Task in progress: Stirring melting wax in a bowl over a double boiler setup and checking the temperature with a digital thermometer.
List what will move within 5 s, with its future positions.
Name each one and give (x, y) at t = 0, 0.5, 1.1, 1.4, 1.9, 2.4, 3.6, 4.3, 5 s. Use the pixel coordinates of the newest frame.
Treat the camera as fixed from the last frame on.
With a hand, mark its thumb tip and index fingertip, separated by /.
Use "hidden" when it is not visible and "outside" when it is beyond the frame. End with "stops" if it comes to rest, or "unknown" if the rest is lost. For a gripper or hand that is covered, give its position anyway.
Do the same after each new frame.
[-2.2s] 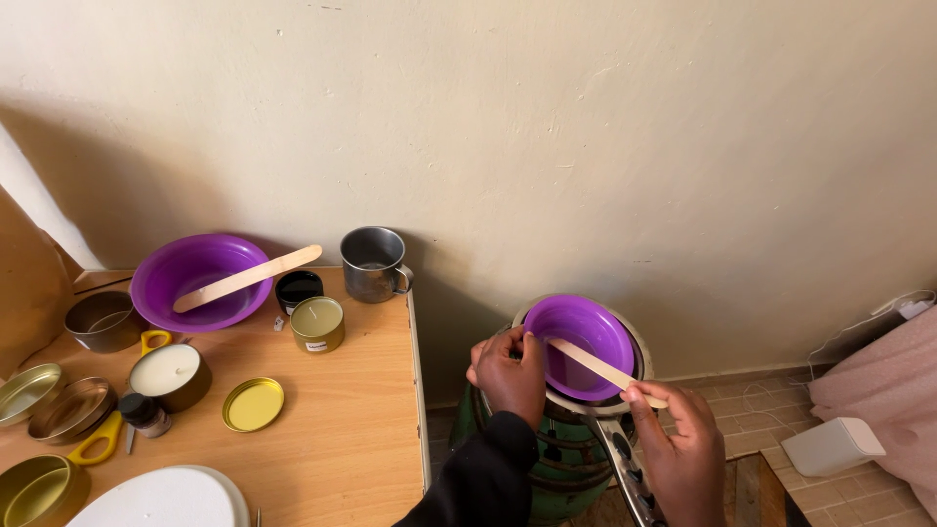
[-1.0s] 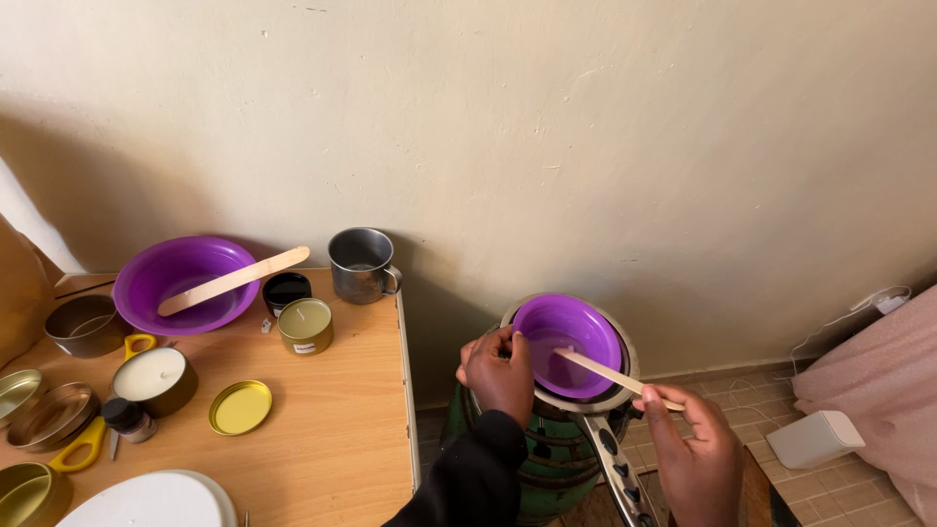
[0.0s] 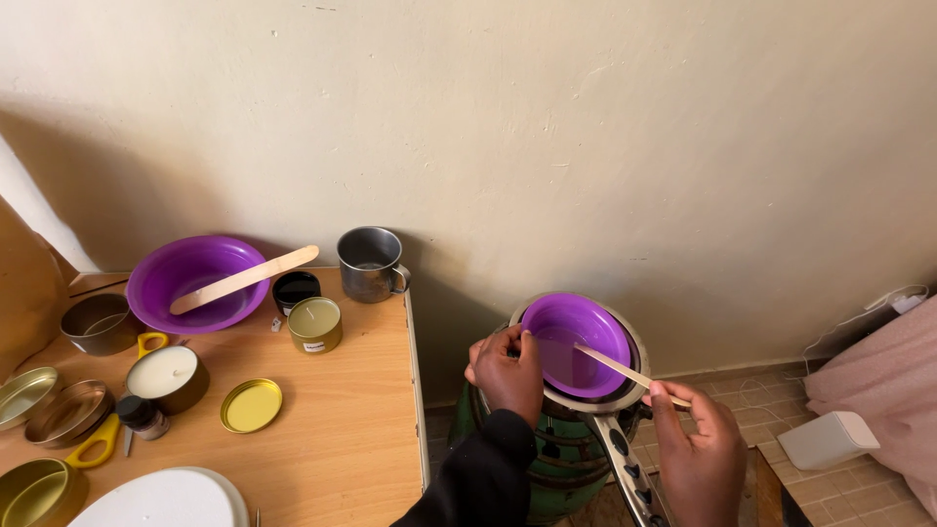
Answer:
wooden stirring stick: (631, 373) (616, 368) (606, 373) (599, 374) (595, 372) (599, 367) (627, 368) (628, 375) (600, 366)
right hand: (656, 392)/(652, 388) (639, 389)/(634, 384) (637, 397)/(630, 391) (625, 398)/(624, 388) (623, 399)/(621, 387) (622, 396)/(619, 384) (653, 395)/(647, 387) (654, 396)/(649, 391) (623, 392)/(621, 382)

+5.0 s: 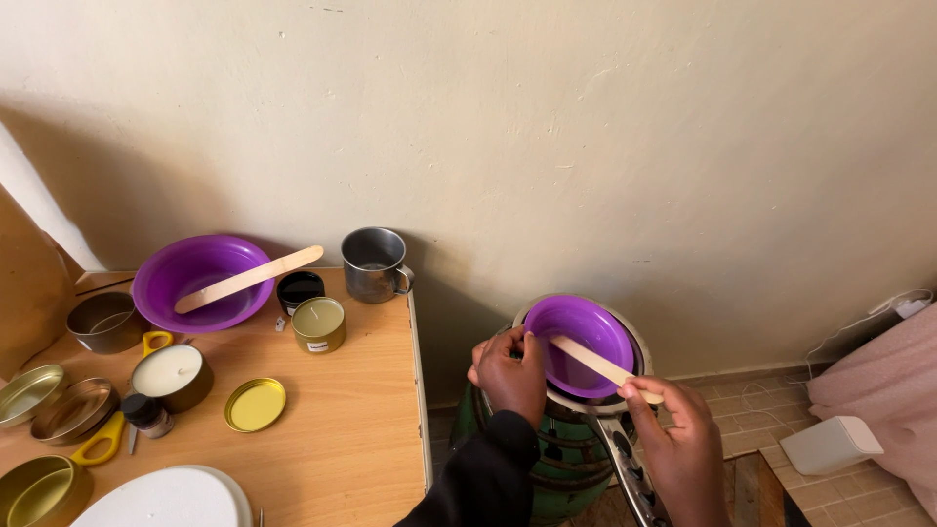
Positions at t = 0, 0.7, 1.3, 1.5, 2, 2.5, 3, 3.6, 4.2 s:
wooden stirring stick: (605, 367) (625, 369) (617, 370) (637, 377) (634, 375) (627, 376) (627, 375) (621, 379) (611, 381)
right hand: (627, 393)/(626, 384) (652, 394)/(645, 386) (644, 395)/(637, 389) (666, 395)/(658, 395) (661, 396)/(655, 393) (651, 400)/(645, 392) (646, 401)/(647, 387) (646, 404)/(642, 393) (636, 408)/(635, 398)

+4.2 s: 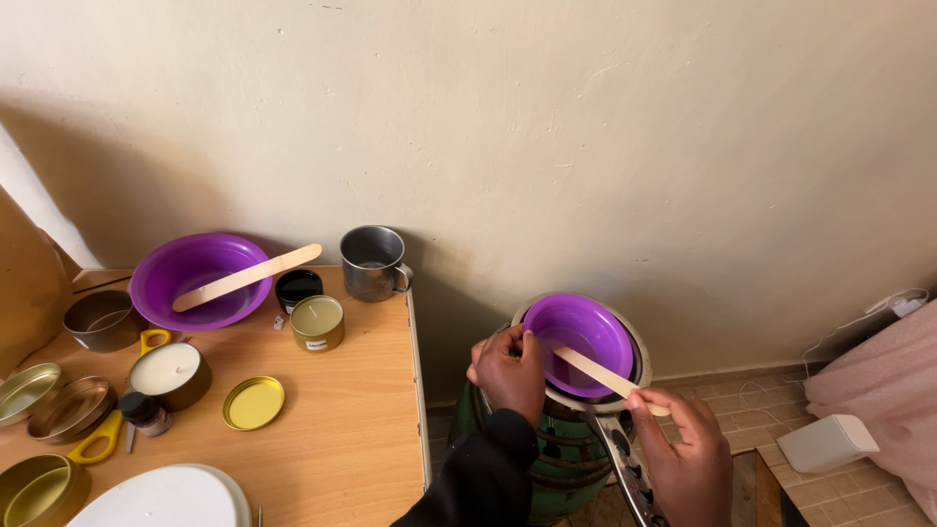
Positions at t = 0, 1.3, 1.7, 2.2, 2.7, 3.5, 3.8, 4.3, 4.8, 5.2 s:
wooden stirring stick: (609, 379) (608, 378) (612, 374) (627, 374) (621, 375) (612, 383) (625, 358) (625, 379) (632, 359) (617, 356)
right hand: (634, 406)/(633, 396) (635, 402)/(632, 395) (637, 399)/(633, 393) (652, 399)/(650, 391) (643, 399)/(639, 390) (650, 399)/(641, 397) (648, 378)/(639, 370) (655, 382)/(647, 383) (654, 371)/(650, 366) (637, 373)/(629, 370)

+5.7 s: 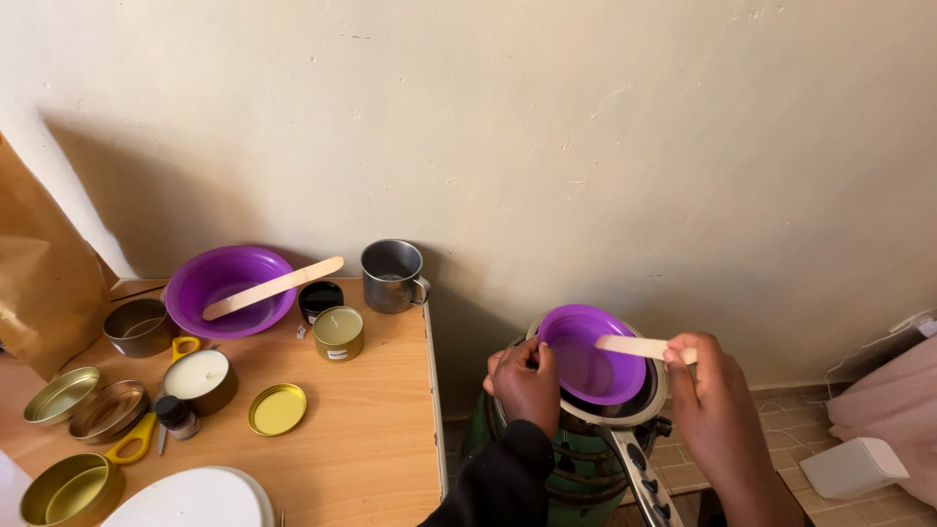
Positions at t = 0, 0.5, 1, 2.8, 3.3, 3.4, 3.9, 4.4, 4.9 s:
wooden stirring stick: (644, 348) (635, 346) (654, 366) (586, 408) stops
small purple plastic bowl: (591, 354) (592, 357) (591, 356) (600, 360) (615, 382) stops
left hand: (542, 350)/(551, 354) (542, 349)/(547, 350) (541, 348)/(548, 352) (543, 345)/(540, 342) (498, 396)/(498, 371) (508, 442)/(514, 417) outside outside outside
right hand: (673, 357)/(669, 351) (664, 361)/(657, 349) (669, 375)/(673, 371) unknown

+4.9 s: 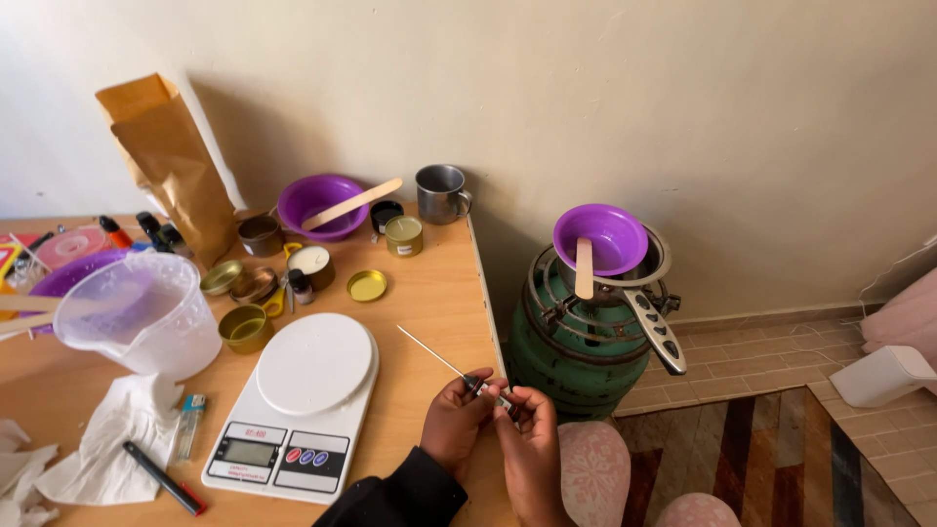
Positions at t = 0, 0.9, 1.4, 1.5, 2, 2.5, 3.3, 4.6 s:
small purple plastic bowl: (600, 240) (600, 240) (600, 240) (591, 224) (601, 221) (601, 228) (602, 231) (602, 236)
digital probe thermometer: (470, 381) (762, 244) (708, 230) (704, 223) (673, 223) (668, 234) stops
left hand: (496, 388)/(491, 373) (536, 310)/(540, 313) (543, 259)/(544, 264) (548, 253)/(547, 258) (549, 249)/(555, 253) (549, 254)/(556, 257) stops
right hand: (502, 411)/(514, 392) (829, 273)/(850, 268) (763, 236)/(780, 220) (759, 227)/(775, 211) (709, 227)/(722, 206) (708, 233)/(712, 217) (706, 240)/(710, 223) (709, 242)/(717, 225)

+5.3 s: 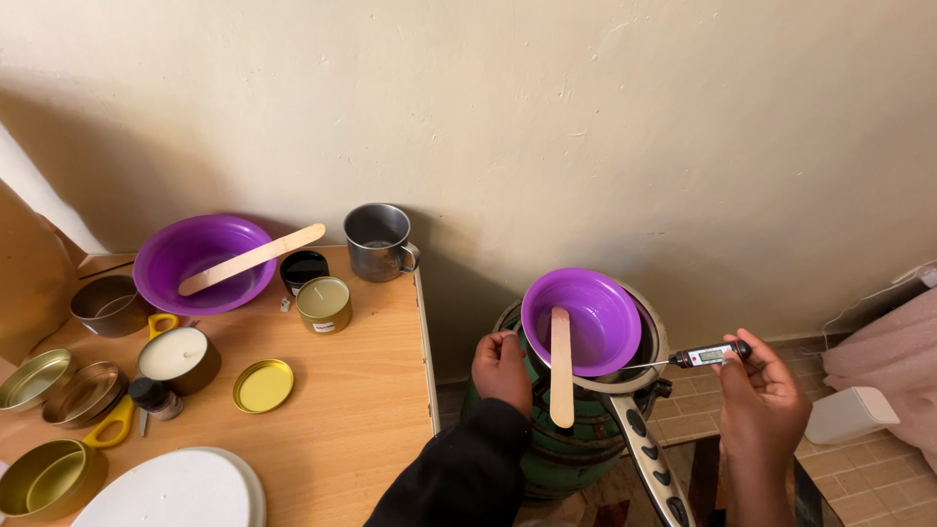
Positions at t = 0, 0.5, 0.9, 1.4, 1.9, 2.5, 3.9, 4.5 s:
digital probe thermometer: (678, 360) (676, 360) (670, 360) (670, 360) (771, 388) (770, 382) (690, 369) (687, 373)
left hand: (508, 338)/(518, 343) (508, 335)/(516, 343) (509, 336)/(515, 351) (511, 337)/(519, 354) (509, 337)/(523, 355) (515, 341)/(516, 364) (515, 342)/(507, 368) (516, 343)/(506, 367)
right hand: (728, 352)/(741, 331) (723, 356)/(738, 334) (714, 351)/(730, 330) (714, 357)/(729, 334) (863, 412)/(900, 392) (842, 403)/(888, 389) (746, 372)/(767, 357) (741, 375)/(761, 357)

